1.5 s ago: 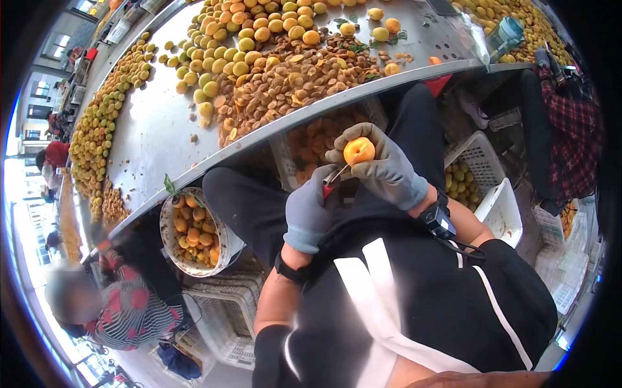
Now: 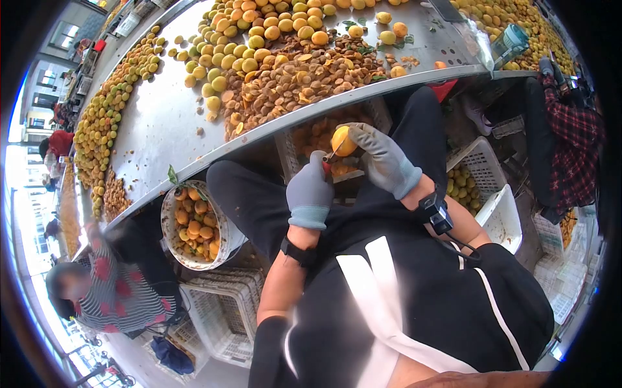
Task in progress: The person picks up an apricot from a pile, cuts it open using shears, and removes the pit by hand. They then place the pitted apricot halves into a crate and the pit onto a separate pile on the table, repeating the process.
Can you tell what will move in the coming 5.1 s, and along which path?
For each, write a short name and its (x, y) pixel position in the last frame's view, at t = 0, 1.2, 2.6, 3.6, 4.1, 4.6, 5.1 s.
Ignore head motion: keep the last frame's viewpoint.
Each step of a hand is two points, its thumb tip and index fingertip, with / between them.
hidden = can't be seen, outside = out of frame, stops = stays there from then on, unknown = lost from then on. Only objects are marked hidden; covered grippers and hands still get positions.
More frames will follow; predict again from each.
red-handled curved knife: (328, 162) (331, 159) (332, 155) (333, 159) (308, 153) (303, 153) (323, 154)
left hand: (327, 170)/(322, 160) (331, 172)/(326, 161) (330, 167)/(323, 159) (327, 163)/(324, 156) (315, 162)/(311, 156) (313, 157)/(312, 154) (326, 163)/(323, 154)
right hand: (353, 132)/(343, 127) (357, 153)/(336, 135) (351, 135)/(338, 132) (359, 137)/(343, 133) (358, 132)/(356, 125) (325, 53)/(320, 51) (317, 19)/(311, 9)

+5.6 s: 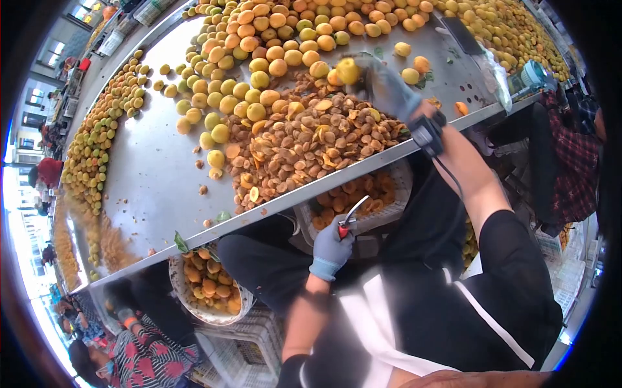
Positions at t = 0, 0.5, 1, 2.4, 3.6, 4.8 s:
red-handled curved knife: (346, 221) (360, 241) (370, 249) (366, 238) (368, 244) (331, 201)
yellow apricot: (348, 71) (396, 229) (409, 256) (393, 230) (395, 243) (388, 206)
left hand: (353, 231)/(350, 220) (367, 249)/(364, 230) (368, 260)/(365, 245) (367, 254)/(360, 245) (368, 251)/(365, 245) (353, 211)/(313, 189)
right hand: (360, 58)/(341, 67) (394, 245)/(383, 217) (410, 270)/(396, 237) (403, 230)/(388, 216) (394, 247)/(383, 226) (402, 183)/(376, 194)

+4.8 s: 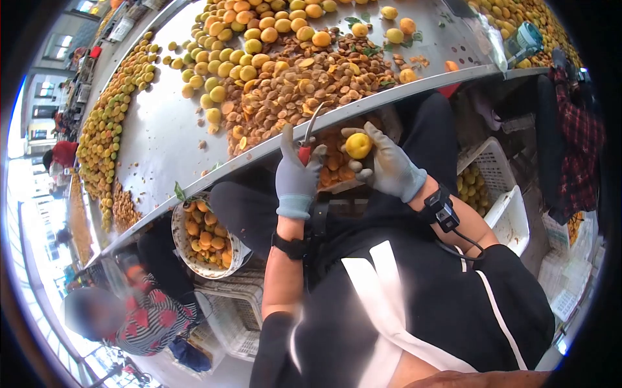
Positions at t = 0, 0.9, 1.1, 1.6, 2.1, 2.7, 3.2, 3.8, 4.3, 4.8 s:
red-handled curved knife: (306, 144) (339, 176) (338, 159) (275, 128) (269, 106) (274, 117) stops
yellow apricot: (358, 145) (358, 152) (355, 139) (370, 119) (349, 125) (341, 154) (352, 178) (356, 177) (368, 205) (367, 179)
left hand: (325, 151)/(289, 132) (336, 182)/(332, 160) (338, 167)/(335, 153) (283, 125)/(262, 106) (285, 112)/(251, 96) (354, 170)/(326, 132) (367, 191)/(334, 166) (377, 187)/(346, 173) (386, 210)/(350, 196) (362, 170)/(350, 184)
right hand: (371, 123)/(346, 134) (349, 170)/(350, 138) (353, 151)/(344, 132) (382, 107)/(365, 114) (352, 104)/(338, 116) (331, 134)/(320, 137) (335, 167)/(323, 155) (351, 150)/(343, 153) (361, 168)/(355, 180) (358, 145)/(362, 158)

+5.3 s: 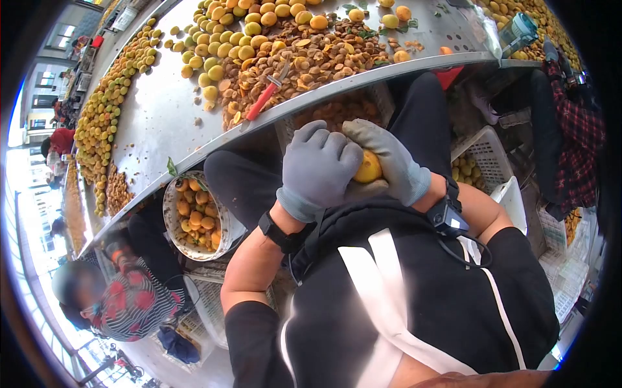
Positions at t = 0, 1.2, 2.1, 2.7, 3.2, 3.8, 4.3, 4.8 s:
red-handled curved knife: (269, 90) (274, 86) (267, 93) (231, 102) (209, 95) (212, 100) (213, 102) (224, 106)
yellow apricot: (366, 166) (363, 113) (415, 93) hidden hidden hidden hidden hidden
left hand: (374, 184)/(351, 151) (284, 108)/(260, 91) (258, 104)/(246, 88) (241, 104)/(237, 99) (224, 96)/(222, 92) (219, 92)/(222, 92) (220, 90)/(222, 94) (224, 95)/(226, 100)
right hand: (357, 124)/(341, 128) (368, 91)/(348, 101) (435, 85)/(401, 79) (475, 148)/(472, 145) outside outside outside outside

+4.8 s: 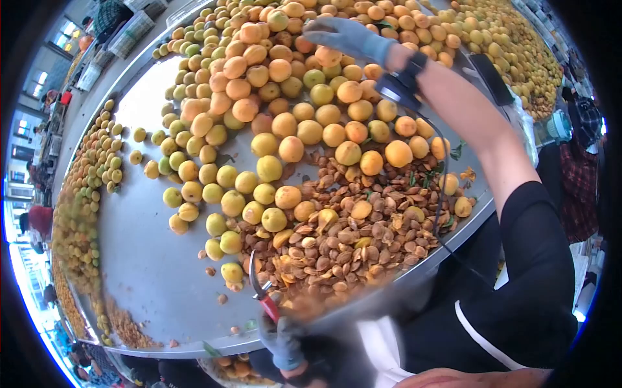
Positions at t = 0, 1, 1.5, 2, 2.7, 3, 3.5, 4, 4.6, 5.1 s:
red-handled curved knife: (264, 298) (279, 291) (280, 298) (290, 293) (285, 298) (270, 302) (280, 307) (271, 317) (250, 328) (262, 322)
yellow-green apricot: hidden hidden hidden (219, 120) (337, 199) (399, 243) (512, 286) hidden hidden hidden
yellow apricot: hidden hidden hidden (217, 165) (196, 191) (375, 199) (506, 271) hidden hidden hidden
pale orange apricot: hidden (188, 242) (195, 271) stops
left hand: (282, 318)/(272, 299) (292, 315)/(283, 300) (293, 326)/(284, 307) (301, 322)/(289, 303) (297, 326)/(288, 307) (290, 328)/(284, 312) (294, 334)/(292, 315) (284, 346)/(284, 323) (263, 358)/(264, 331) (271, 356)/(274, 325)
right hand: (306, 38)/(306, 33) (293, 162)/(280, 150) (246, 137)/(223, 125) (220, 107)/(207, 106) (196, 207)/(189, 184) (408, 198)/(354, 217) (514, 273)/(510, 267) (377, 243)/(368, 230) (220, 250)/(212, 245) (177, 233)/(161, 224)

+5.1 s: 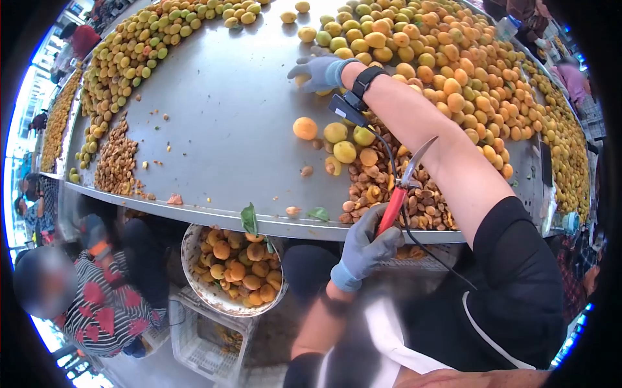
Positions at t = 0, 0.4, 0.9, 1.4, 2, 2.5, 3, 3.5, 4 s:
red-handled curved knife: (401, 190) (362, 180) (366, 179) (353, 178) (364, 179) (369, 191) (388, 207) (383, 205) (327, 216)
yellow-green apricot: (302, 81) (331, 97) hidden hidden (464, 188) (507, 244) (489, 307) hidden hidden
pale yellow apricot: hidden hidden (385, 125) (416, 137) (459, 156) (511, 219) (494, 296) hidden hidden
left hand: (396, 227)/(392, 205) (375, 223)/(379, 198) (375, 218)/(380, 193) (363, 214)/(368, 192) (371, 217)/(380, 196) (372, 223)/(382, 216) (386, 229)/(393, 203) (383, 231)/(384, 209) (332, 250)/(351, 212)
right hand: (310, 88)/(293, 72) (334, 107)/(325, 89) (410, 130)/(388, 98) (362, 142)/(348, 126) (480, 161)/(446, 159) (526, 223)/(507, 215) (501, 303)/(499, 298) (539, 252)/(535, 243) (375, 204)/(361, 189)

